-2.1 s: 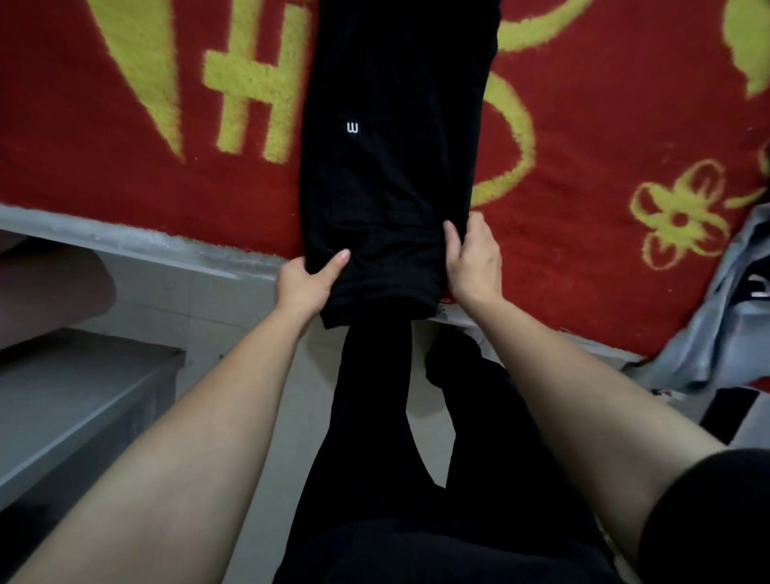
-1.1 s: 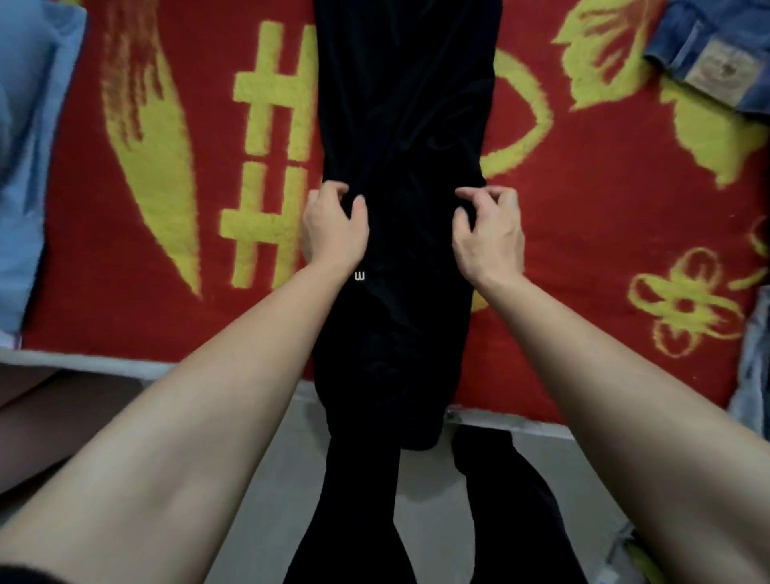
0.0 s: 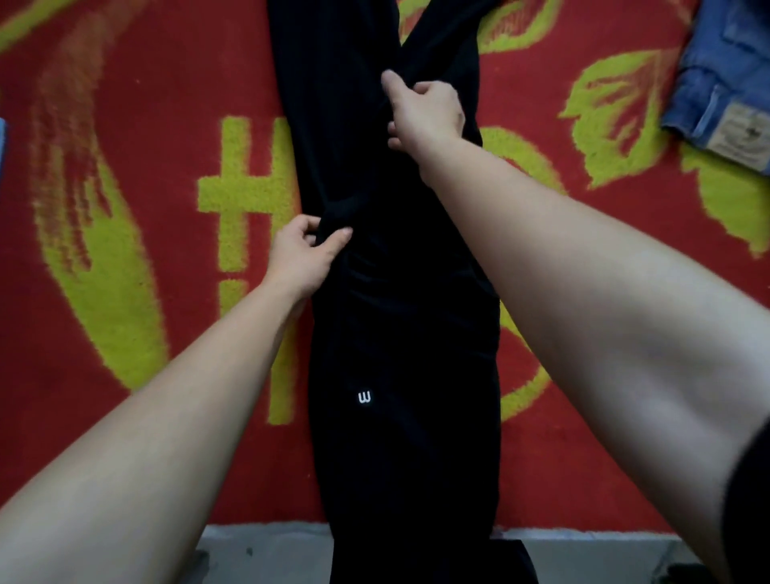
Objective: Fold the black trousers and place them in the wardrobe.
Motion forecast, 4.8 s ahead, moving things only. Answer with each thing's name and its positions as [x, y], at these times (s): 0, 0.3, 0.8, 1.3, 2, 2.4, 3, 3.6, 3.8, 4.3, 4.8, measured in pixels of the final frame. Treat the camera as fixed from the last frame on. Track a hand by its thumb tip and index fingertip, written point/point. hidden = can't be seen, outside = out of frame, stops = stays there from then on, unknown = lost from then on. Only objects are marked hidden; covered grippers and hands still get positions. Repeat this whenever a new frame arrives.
black trousers: [397, 241] [386, 240] [388, 241] [373, 235] [373, 219] [368, 208] [361, 168] [353, 123] [356, 131] [367, 151] [362, 143]
left hand: [350, 231]/[336, 232] [332, 223]/[331, 220] [329, 192]/[299, 216] [325, 184]/[307, 135] [323, 177]/[298, 130] [319, 159]/[294, 126] [303, 62]/[258, 25] [290, 61]/[250, 17] [291, 61]/[254, 21] [283, 64]/[252, 20] [280, 66]/[255, 23]
right hand: [383, 75]/[397, 102] [341, 37]/[341, 24] [424, 150]/[468, 138] [381, 180]/[372, 135] [372, 161]/[375, 103] [365, 131]/[373, 97] unknown

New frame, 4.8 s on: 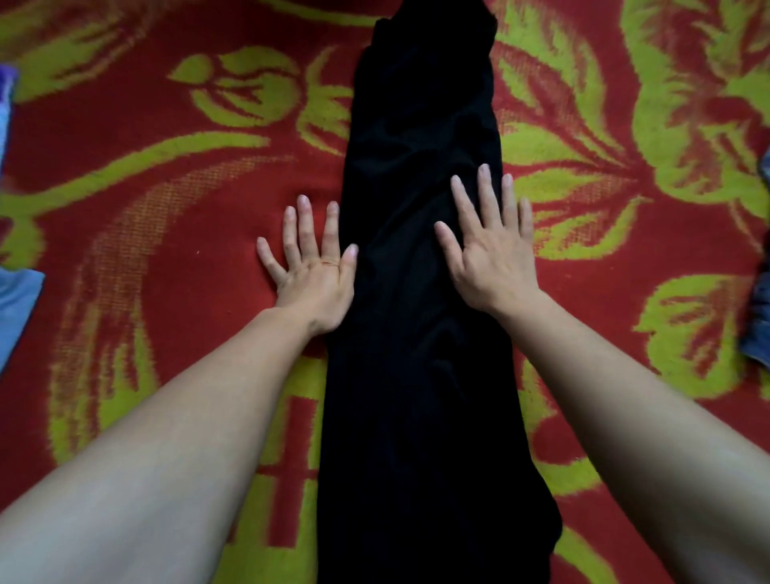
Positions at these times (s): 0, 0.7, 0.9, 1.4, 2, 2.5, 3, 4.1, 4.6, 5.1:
black trousers: [421, 325] [420, 293] [420, 280] [420, 270] [432, 402] [432, 469] [430, 478] [425, 444] [439, 512] [430, 583]
left hand: [347, 246]/[329, 203] [388, 171]/[378, 120] [383, 170]/[365, 110] [383, 170]/[361, 118] [319, 228]/[309, 209] [382, 331]/[363, 331] [416, 402]/[382, 398] [375, 260]/[328, 230] [376, 309]/[346, 254] outside
right hand: [437, 230]/[454, 183] [444, 141]/[457, 109] [409, 95]/[420, 53] [410, 36]/[447, 57] [486, 261]/[455, 206] [479, 358]/[480, 347] [481, 349]/[472, 380] [462, 261]/[477, 258] [514, 313]/[514, 264] outside

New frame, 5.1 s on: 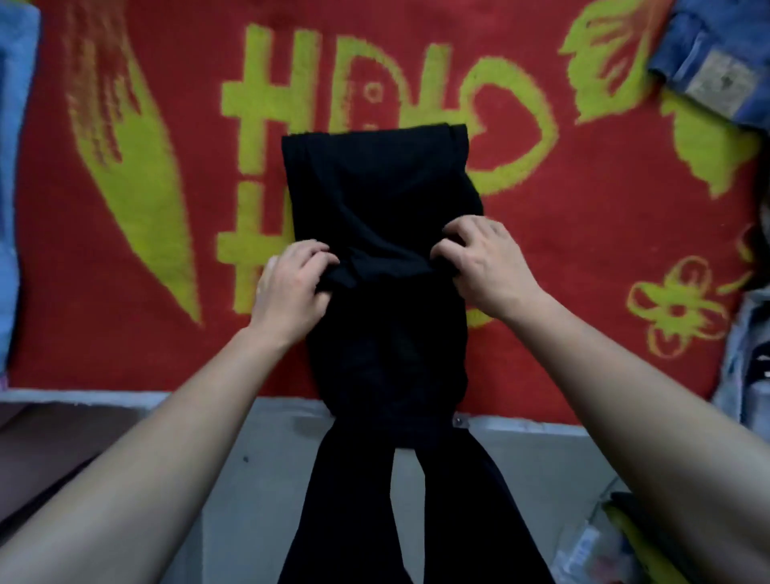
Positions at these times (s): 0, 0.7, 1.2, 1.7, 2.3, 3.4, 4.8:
black trousers: [385, 271] [385, 268] [384, 268] [391, 172] [394, 272] [394, 270] [310, 322]
left hand: [319, 294]/[333, 264] [355, 224]/[329, 177] [344, 192]/[320, 185] [343, 57]/[332, 41] [320, 363]/[340, 325] [373, 353]/[361, 302] [216, 495]/[184, 370]
right hand: [460, 273]/[441, 256] [409, 245]/[432, 183] [414, 176]/[433, 169] [465, 35]/[480, 41] [493, 339]/[453, 313] [433, 345]/[437, 296] [440, 395]/[380, 291]

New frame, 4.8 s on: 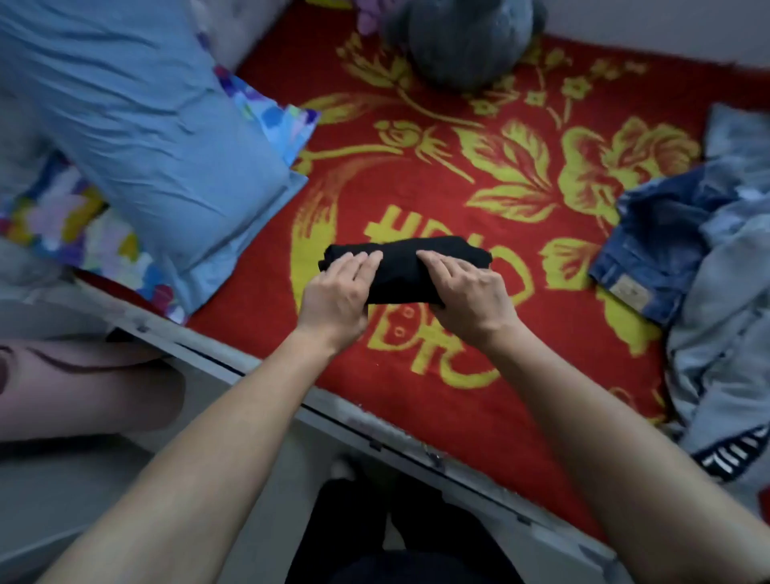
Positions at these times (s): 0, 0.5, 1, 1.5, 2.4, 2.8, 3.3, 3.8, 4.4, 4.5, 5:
black trousers: [403, 267] outside hidden hidden hidden hidden hidden hidden hidden hidden hidden
left hand: [352, 311]/[371, 261] outside unknown
right hand: [434, 307]/[427, 257] [15, 428]/outside unknown

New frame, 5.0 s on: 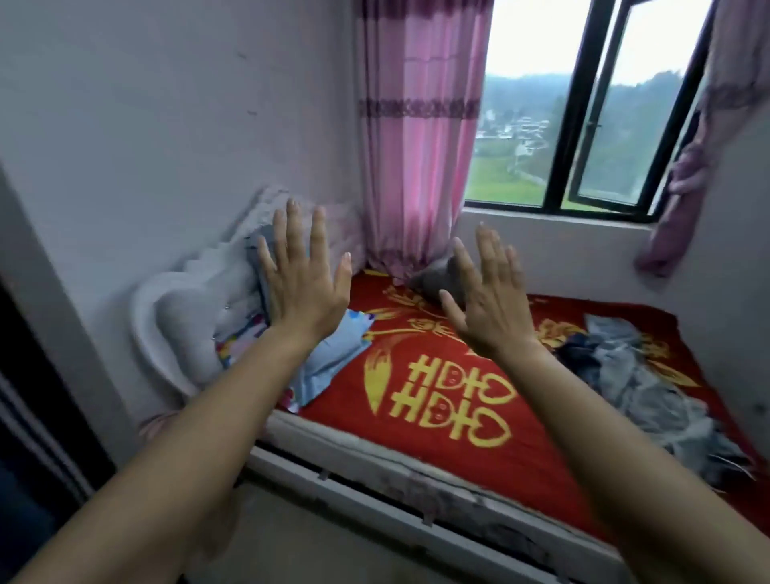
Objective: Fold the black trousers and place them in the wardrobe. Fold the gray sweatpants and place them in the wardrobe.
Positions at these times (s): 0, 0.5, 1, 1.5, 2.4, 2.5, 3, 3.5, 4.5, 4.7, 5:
gray sweatpants: [659, 409] [659, 409] [659, 409] [659, 409] [646, 452] [641, 452] [632, 439] [630, 448] [590, 302] [561, 257] [527, 250]
left hand: [346, 258]/[318, 212] [557, 309]/[554, 267] [603, 337]/[600, 308] [647, 387]/[635, 365] [613, 449]/[617, 449] [610, 447]/[612, 448] [594, 405]/[588, 406] [632, 440]/[615, 432] [516, 238]/[517, 228] [506, 183]/[505, 175] [487, 204]/[487, 200]
right hand: [445, 292]/[462, 240] [671, 350]/[709, 308] [691, 373]/[718, 341] [713, 427]/[740, 409] [681, 439]/[695, 446] [683, 424]/[714, 430] [644, 449]/[651, 455] [664, 416]/[666, 392] [665, 235]/[663, 231] [661, 189]/[657, 176] [614, 216]/[608, 204]

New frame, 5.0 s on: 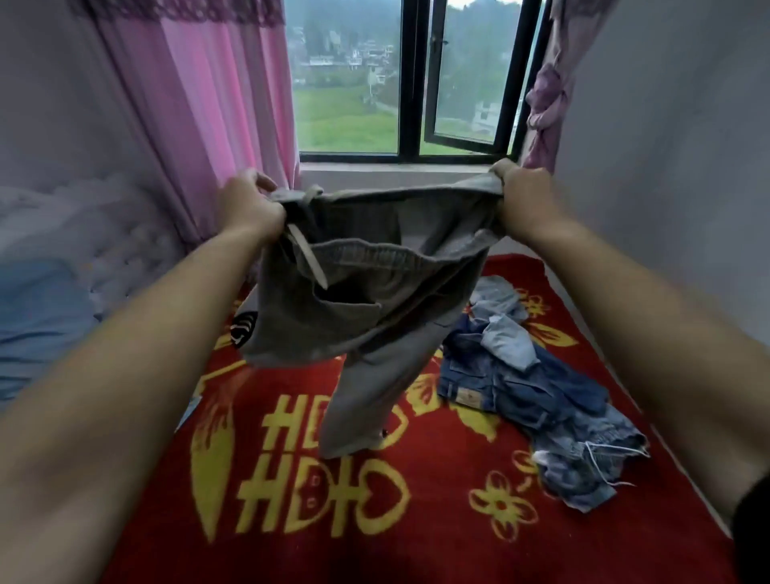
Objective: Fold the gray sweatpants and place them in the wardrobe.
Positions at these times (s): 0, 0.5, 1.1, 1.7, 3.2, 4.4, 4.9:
gray sweatpants: [367, 295] [343, 468] [356, 461] [381, 439] [368, 226] [394, 489] [402, 496]
left hand: [276, 201]/[276, 190] [278, 492]/[277, 494] [310, 549]/[315, 523] [361, 476]/[359, 484] [277, 197]/[279, 185] outside/[337, 579] outside
right hand: [504, 204]/[490, 181] [461, 464]/[445, 474] [466, 496]/[456, 498] [462, 454]/[469, 470] [463, 189]/[455, 173] outside/[458, 565] outside

